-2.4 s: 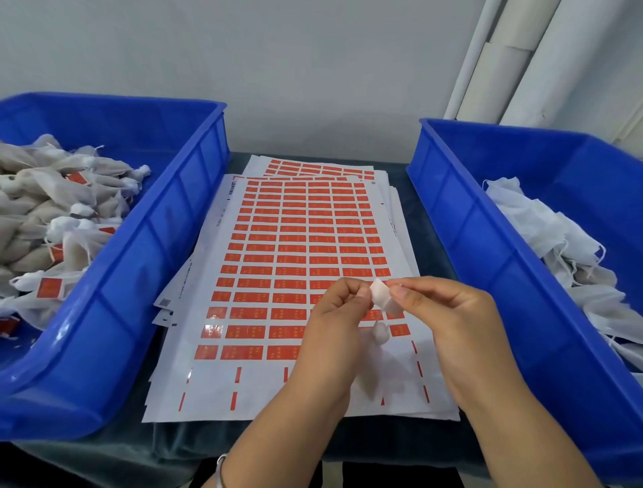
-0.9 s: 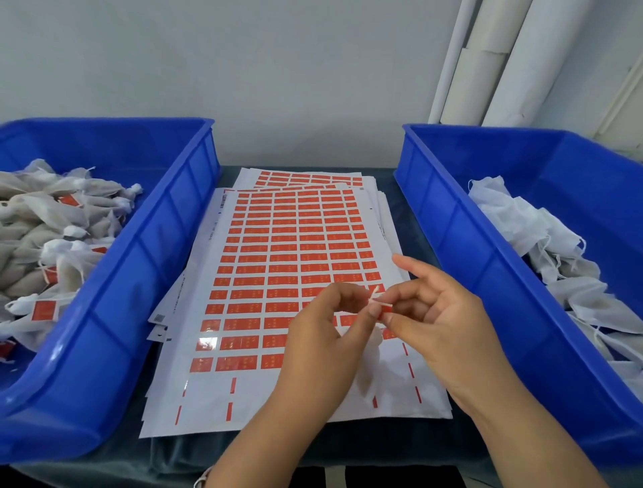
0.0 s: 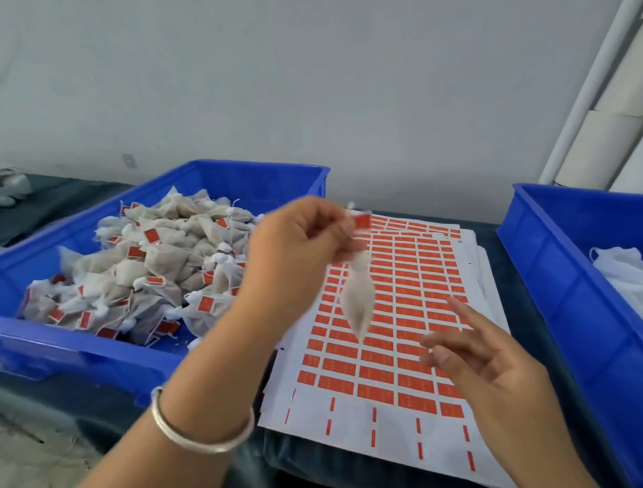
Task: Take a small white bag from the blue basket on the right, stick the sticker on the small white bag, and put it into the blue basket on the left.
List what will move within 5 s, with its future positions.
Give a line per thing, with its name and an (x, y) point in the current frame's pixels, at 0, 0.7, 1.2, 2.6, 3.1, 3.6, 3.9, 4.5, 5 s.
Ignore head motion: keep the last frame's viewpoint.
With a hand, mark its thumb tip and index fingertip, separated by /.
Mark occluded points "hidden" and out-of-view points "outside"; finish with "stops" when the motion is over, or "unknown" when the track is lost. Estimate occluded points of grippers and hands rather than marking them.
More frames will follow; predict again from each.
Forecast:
small white drawstring bag: hidden hidden hidden outside (510, 341) (451, 372) (446, 372) (491, 372) (480, 323)
white sheet of red stickers: (394, 317) (396, 304) (392, 286) (402, 279) stops
left hand: (352, 221)/(359, 224) (348, 248)/(345, 218) (404, 340)/(403, 325) (403, 341)/(397, 315) (518, 305)/(507, 272) (449, 317)/(453, 319) (426, 306)/(427, 297) (415, 291)/(413, 293) (457, 323)/(463, 323)
right hand: (425, 343)/(445, 301) (370, 437)/(355, 379) (378, 391)/(376, 338) outside (526, 290)/(524, 289) (434, 339)/(429, 317) (435, 335)/(437, 336) (469, 343)/(451, 358) (448, 321)/(453, 307)

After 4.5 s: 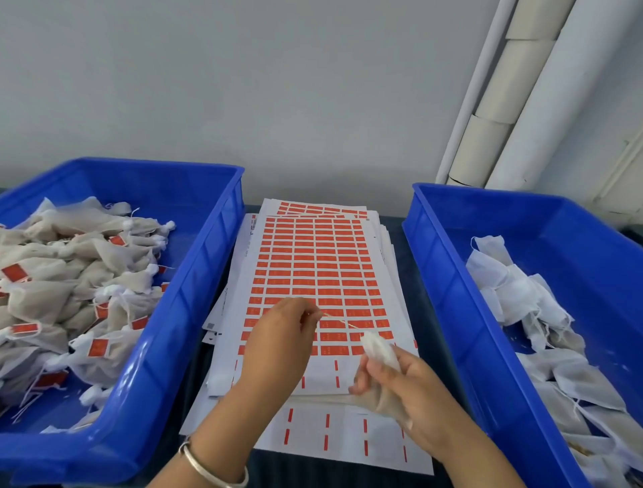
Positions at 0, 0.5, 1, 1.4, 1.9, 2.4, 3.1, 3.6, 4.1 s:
small white drawstring bag: (382, 377) (374, 334) (366, 340) (372, 338) (376, 340) (364, 369) (377, 383) (373, 386) (381, 390)
left hand: (321, 307)/(321, 307) (354, 338)/(361, 335) (349, 308)/(354, 316) (347, 310)/(350, 314) (360, 334)/(348, 326) (350, 329)/(353, 333) (373, 360)/(375, 336) (356, 365)/(355, 378) (367, 363)/(376, 365)
right hand: (361, 359)/(350, 371) (349, 335)/(352, 322) (341, 336)/(346, 331) (348, 333)/(357, 323) (360, 326)/(355, 328) (348, 346)/(343, 341) (360, 351)/(352, 345) (352, 362)/(348, 361) (359, 365)/(356, 365)

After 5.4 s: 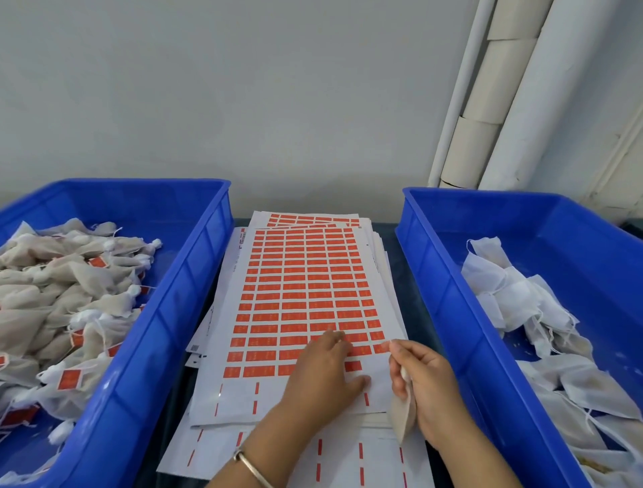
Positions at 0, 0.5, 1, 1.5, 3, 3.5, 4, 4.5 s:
small white drawstring bag: (402, 411) (393, 408) (389, 411) (389, 412) (379, 402) (383, 403) (380, 404) (384, 409)
red sticker: (350, 366) (350, 366) hidden hidden (377, 339) (388, 343) (391, 351) (394, 354)
left hand: (372, 369)/(353, 332) (374, 370)/(355, 334) (368, 362)/(361, 345) (367, 360)/(366, 355) (360, 328)/(377, 333) (365, 330)/(383, 341) (371, 334)/(385, 345) (397, 352)/(392, 348)
right hand: (388, 341)/(377, 347) (376, 351)/(370, 355) (372, 354)/(367, 357) (371, 355)/(368, 358) (388, 339)/(388, 335) (397, 333)/(398, 335) stops

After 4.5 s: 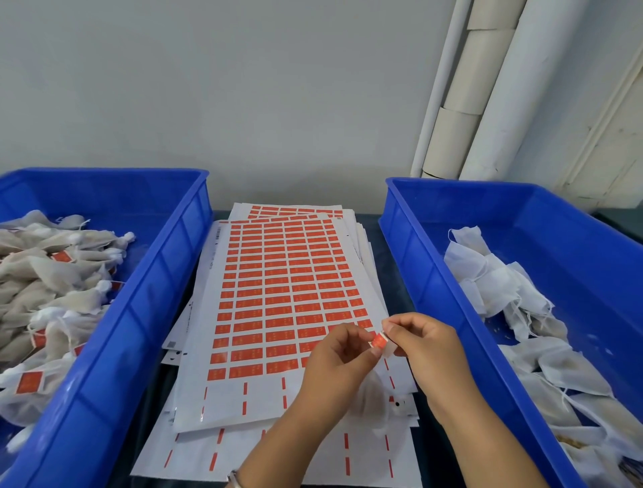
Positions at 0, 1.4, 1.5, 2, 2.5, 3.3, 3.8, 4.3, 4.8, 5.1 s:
small white drawstring bag: (369, 397) (358, 387) (357, 388) (336, 372) (211, 296) hidden hidden hidden hidden hidden
small white drawstring bag: hidden hidden hidden hidden hidden hidden (486, 264) (473, 270) (469, 268) (418, 275)
red sticker: (379, 342) (374, 337) (374, 338) (356, 331) (198, 239) hidden hidden hidden hidden hidden
left hand: (382, 340)/(376, 336) (366, 330)/(374, 330) (365, 330)/(369, 331) (347, 324)/(351, 328) (192, 234)/(189, 243) (134, 246)/(136, 243) (369, 400)/(370, 363) (390, 403)/(375, 358) (387, 398)/(375, 362) (372, 358)/(353, 325)
right hand: (383, 317)/(384, 320) (365, 332)/(375, 313) (364, 334)/(379, 313) (350, 332)/(362, 309) (278, 333)/(288, 310) (255, 365)/(244, 357) (453, 319)/(455, 334) (473, 288)/(479, 295) (473, 248)/(471, 262) (426, 232)/(409, 231)

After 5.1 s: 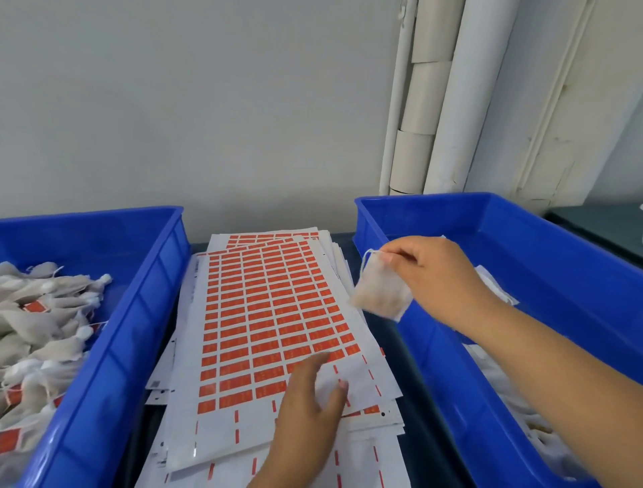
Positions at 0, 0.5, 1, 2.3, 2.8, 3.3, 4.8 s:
small white drawstring bag: (383, 289) (300, 401) (302, 403) (340, 384) (325, 393) (327, 392) (352, 393)
left hand: (352, 372)/(332, 343) (301, 379)/(309, 374) (294, 352)/(304, 343) (318, 412)/(325, 402) (310, 362)/(316, 367) (309, 372)/(322, 379) (342, 367)/(346, 351)
right hand: (387, 249)/(372, 249) (307, 369)/(295, 365) (298, 368)/(299, 371) (323, 373)/(316, 383) (306, 395)/(309, 387) (312, 380)/(322, 379) (337, 369)/(321, 365)

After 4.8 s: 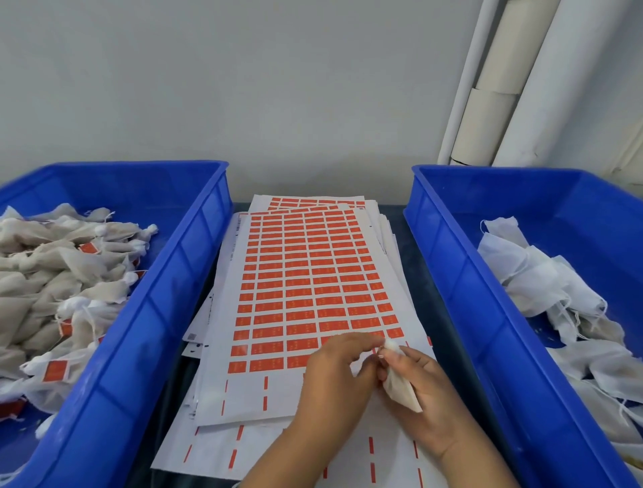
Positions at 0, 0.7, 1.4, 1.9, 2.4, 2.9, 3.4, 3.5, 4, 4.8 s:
small white drawstring bag: (400, 382) (399, 382) (393, 385) (364, 389) (391, 391) (373, 388) (368, 389) (369, 390) (370, 391) (371, 382)
red sticker: (328, 359) (328, 359) (328, 359) (328, 359) (328, 359) (328, 359) hidden hidden hidden (313, 332)
left hand: (387, 350)/(393, 334) (382, 357)/(373, 347) (352, 335)/(350, 330) (351, 315)/(353, 307) (355, 362)/(324, 321) (348, 361)/(331, 329) (343, 357)/(340, 339) (344, 358)/(341, 340) (345, 358)/(345, 344) (301, 318)/(308, 325)
right hand: (382, 352)/(363, 345) (381, 354)/(365, 347) (370, 371)/(362, 350) (371, 335)/(349, 336) (371, 331)/(358, 333) (367, 338)/(358, 326) (362, 345)/(351, 328) (363, 343)/(351, 328) (364, 342)/(352, 329) (366, 319)/(371, 294)

